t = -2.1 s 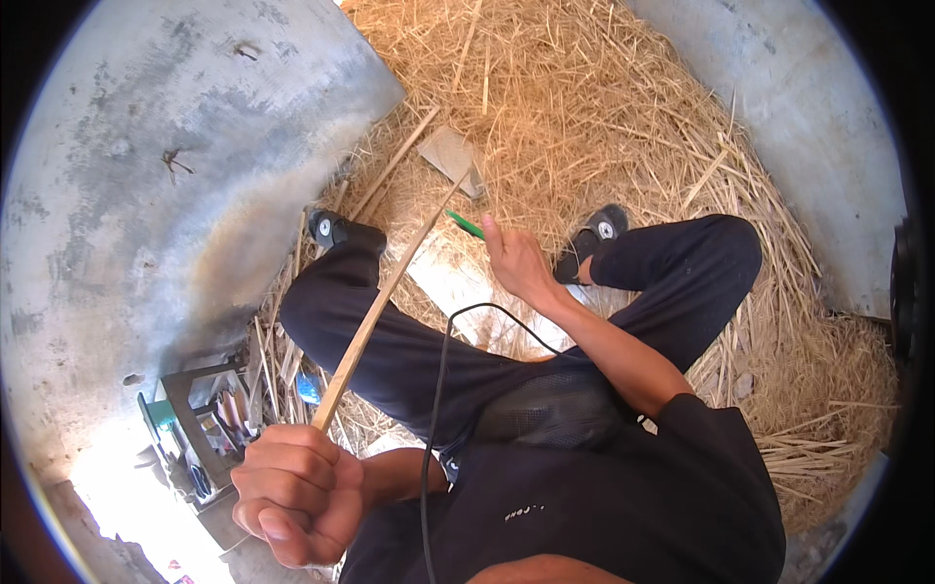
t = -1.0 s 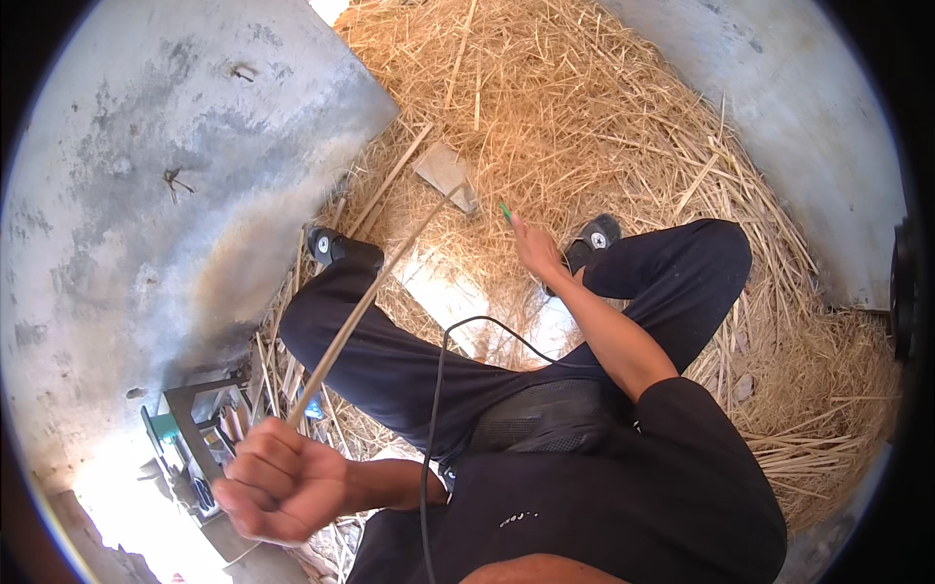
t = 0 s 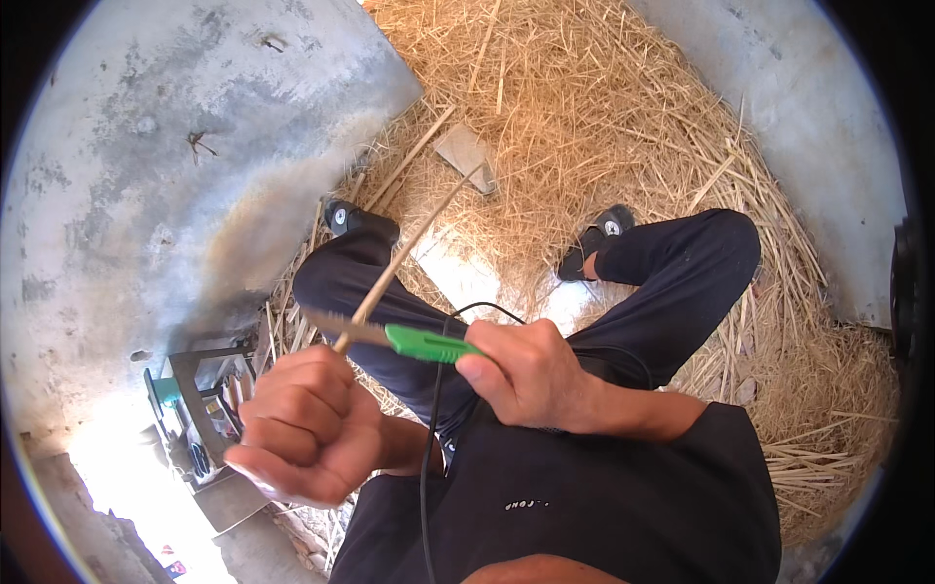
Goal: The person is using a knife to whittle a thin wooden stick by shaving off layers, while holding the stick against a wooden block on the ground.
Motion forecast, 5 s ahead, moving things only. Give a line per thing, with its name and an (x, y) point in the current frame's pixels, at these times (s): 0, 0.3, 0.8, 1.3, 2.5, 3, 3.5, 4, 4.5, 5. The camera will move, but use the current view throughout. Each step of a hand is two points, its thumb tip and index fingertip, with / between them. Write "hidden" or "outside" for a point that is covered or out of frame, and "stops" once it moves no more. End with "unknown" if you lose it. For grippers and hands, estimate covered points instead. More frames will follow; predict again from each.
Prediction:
thin wooden stick: (399, 258) (409, 269) (403, 265) (415, 270) (450, 255) (418, 256) (415, 269) (446, 263) (445, 265) (423, 270)
green-handled knife: (413, 342) (456, 286) (431, 302) (484, 265) (454, 321) (447, 314) (447, 297) (439, 294) (470, 263) (421, 327)
left hand: (216, 454)/(305, 451) (255, 455)/(331, 466) (249, 444)/(309, 457) (279, 459)/(334, 464) (347, 483)/(393, 479) (258, 444)/(327, 460) (271, 444)/(333, 455) (329, 456)/(383, 451) (306, 480)/(370, 454) (252, 458)/(326, 448)
right hand: (466, 339)/(488, 347) (494, 303)/(511, 316) (474, 321)/(493, 331) (514, 272)/(517, 295) (502, 312)/(506, 326) (487, 325)/(507, 341) (483, 314)/(507, 330) (496, 304)/(506, 313) (493, 280)/(499, 297) (469, 324)/(487, 333)

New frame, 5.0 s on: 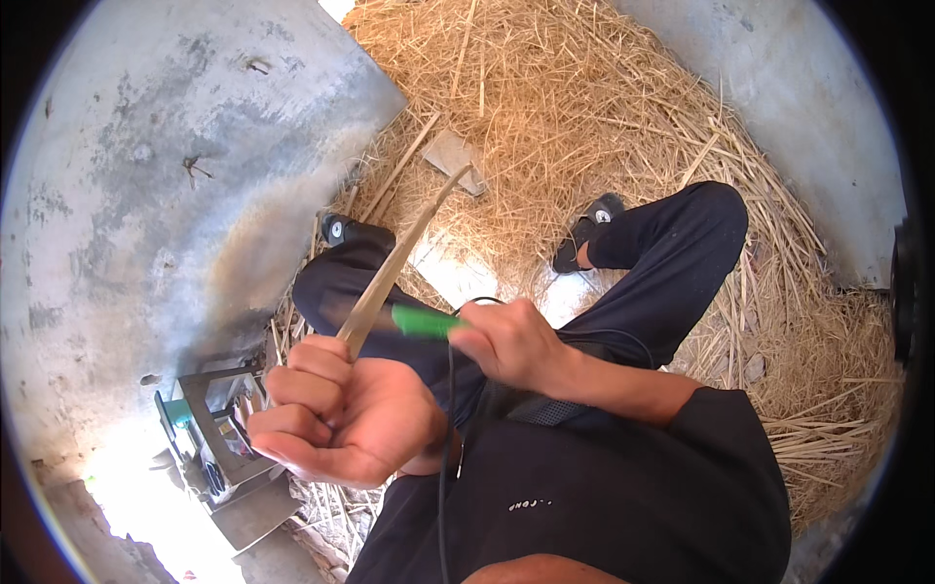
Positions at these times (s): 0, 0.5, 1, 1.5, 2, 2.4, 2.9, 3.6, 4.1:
thin wooden stick: (399, 255) (388, 247) (403, 257) (396, 243) (418, 250) (399, 240) (400, 242) (407, 237) (376, 235)
green-handled knife: (413, 321) (408, 276) (416, 266) (414, 244) (398, 273) (484, 191) (418, 275) (437, 251) (410, 253)
left hand: (249, 436)/(321, 429) (239, 438)/(310, 438) (254, 432)/(328, 436) (226, 428)/(298, 415) (248, 425)/(324, 417) (230, 418)/(306, 427) (233, 433)/(313, 423) (240, 438)/(323, 422) (200, 406)/(274, 408)
right hand: (459, 313)/(479, 322) (447, 309)/(470, 315) (446, 297)/(475, 305) (449, 274)/(482, 290) (455, 268)/(478, 269) (506, 212)/(526, 238) (455, 283)/(485, 294) (461, 276)/(492, 291) (451, 280)/(479, 292)

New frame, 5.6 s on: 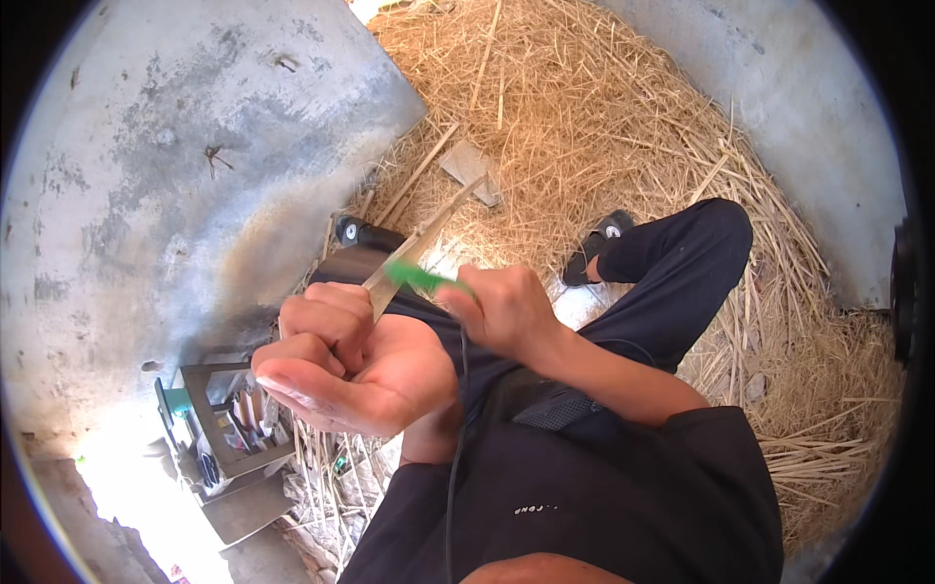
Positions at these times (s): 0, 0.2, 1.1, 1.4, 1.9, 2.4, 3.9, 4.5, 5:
thin wooden stick: (415, 244) (430, 238) (439, 226) (440, 235) (427, 232) (426, 230) (457, 220) (420, 225) (435, 227)
green-handled knife: (408, 274) (472, 222) (419, 258) (425, 246) (448, 227) (440, 242) (509, 243) (445, 244) (460, 245)
left hand: (248, 371)/(328, 368) (264, 377)/(341, 375) (256, 347)/(348, 354) (237, 334)/(331, 352) (232, 333)/(320, 343) (237, 356)/(325, 357) (272, 374)/(359, 367) (228, 361)/(311, 362) (255, 378)/(328, 375)
right hand: (453, 278)/(490, 294) (497, 236)/(523, 258) (464, 265)/(497, 286) (459, 263)/(494, 284) (479, 237)/(505, 279) (472, 262)/(495, 281) (512, 253)/(528, 265) (477, 271)/(489, 288) (478, 271)/(498, 285)

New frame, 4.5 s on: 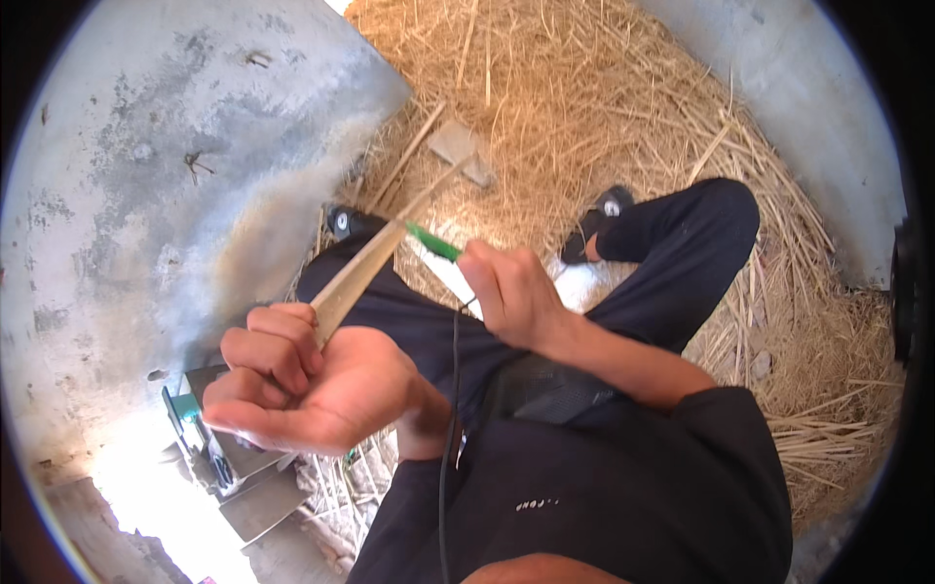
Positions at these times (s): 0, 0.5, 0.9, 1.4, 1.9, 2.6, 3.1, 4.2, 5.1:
thin wooden stick: (386, 242) (403, 244) (414, 239) (405, 244) (407, 236) (388, 232) (396, 240) (410, 234) (397, 239)
green-handled knife: (430, 241) (447, 240) (451, 226) (436, 229) (517, 212) (448, 241) (445, 227) (427, 231) (454, 198)
left hand: (203, 413)/(286, 400) (230, 428)/(305, 410) (234, 421)/(311, 408) (207, 410)/(282, 404) (216, 413)/(285, 405) (221, 405)/(285, 414) (233, 425)/(303, 423) (237, 433)/(303, 419) (222, 412)/(284, 415)
right hand: (465, 269)/(481, 284) (467, 267)/(491, 279) (469, 246)/(491, 259) (466, 235)/(487, 246) (530, 221)/(540, 230) (458, 256)/(474, 265) (463, 239)/(480, 257) (454, 239)/(476, 250) (464, 207)/(480, 226)

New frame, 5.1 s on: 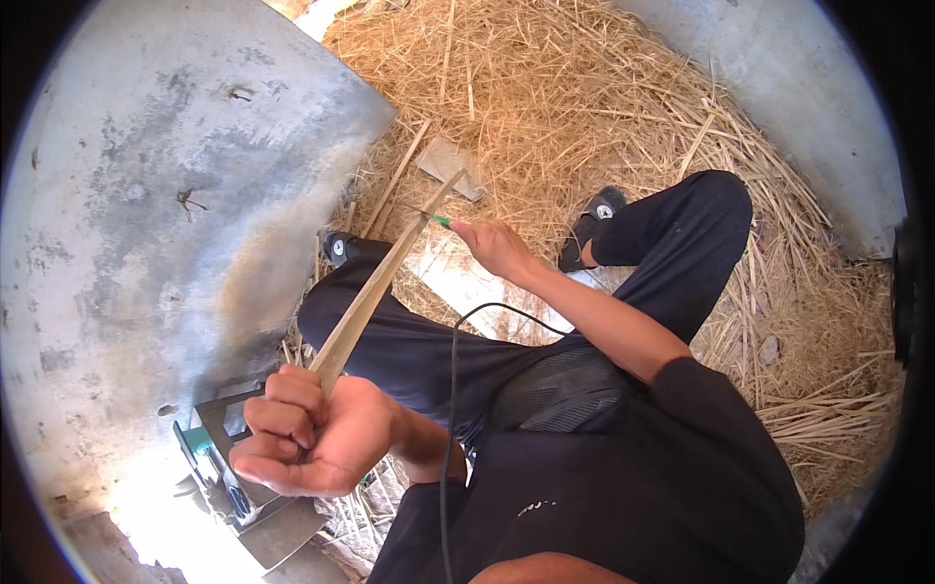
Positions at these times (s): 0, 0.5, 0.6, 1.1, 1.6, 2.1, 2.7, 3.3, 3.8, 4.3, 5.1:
thin wooden stick: (383, 274) (361, 259) (354, 265) (362, 270) (366, 269) (357, 263) (354, 261) (351, 263) (347, 265) (349, 260) (354, 252)
green-handled knife: (441, 220) (412, 226) (393, 231) (379, 248) (390, 259) (413, 220) (406, 242) (423, 193) (391, 211) (424, 217) (425, 210)
left hand: (233, 452)/(292, 451) (191, 429)/(245, 426) (189, 421)/(240, 429) (204, 446)/(261, 437) (208, 436)/(266, 436) (203, 428)/(260, 436) (199, 439)/(250, 436) unknown
right hand: (451, 228)/(470, 245) (432, 239)/(462, 251) (415, 241)/(449, 254) (411, 257)/(444, 265) (419, 247)/(446, 254) (435, 222)/(457, 237) (430, 240)/(452, 249) (442, 217)/(457, 229) (417, 218)/(437, 229) (452, 214)/(466, 231) (440, 212)/(456, 233)

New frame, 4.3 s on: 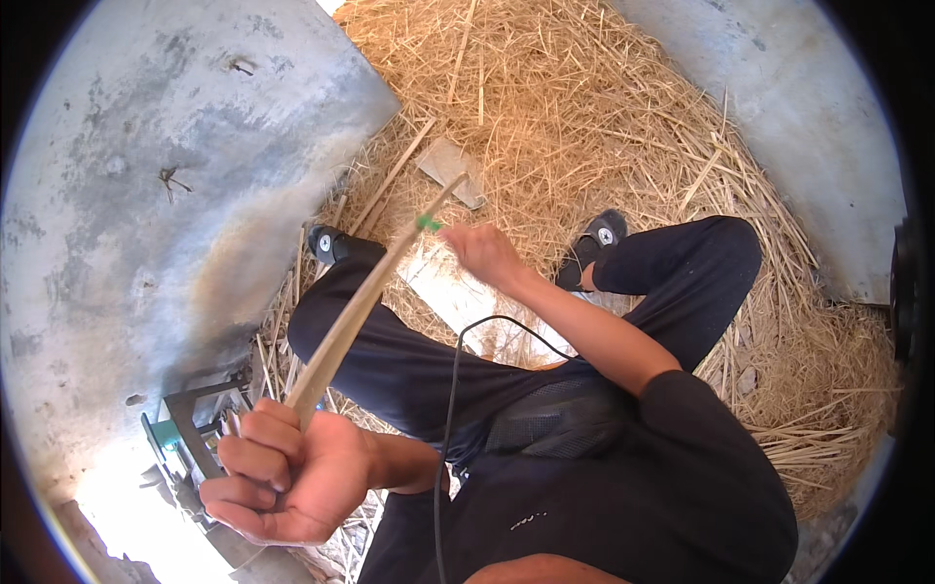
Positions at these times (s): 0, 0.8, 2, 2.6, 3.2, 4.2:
thin wooden stick: (373, 286) (369, 269) (358, 293) (367, 291) (383, 293) (399, 289)
green-handled knife: (428, 223) (429, 216) (457, 207) (437, 204) (428, 238) (485, 235)
left hand: (208, 506)/(269, 494) (199, 490)/(252, 484) (195, 481)/(257, 486) (208, 532)/(270, 496) (225, 550)/(296, 504) (228, 550)/(306, 508)
right hand: (459, 225)/(470, 243) (446, 220)/(458, 243) (465, 223)/(482, 239) (450, 213)/(465, 239) (456, 249)/(474, 264) (489, 244)/(516, 267)

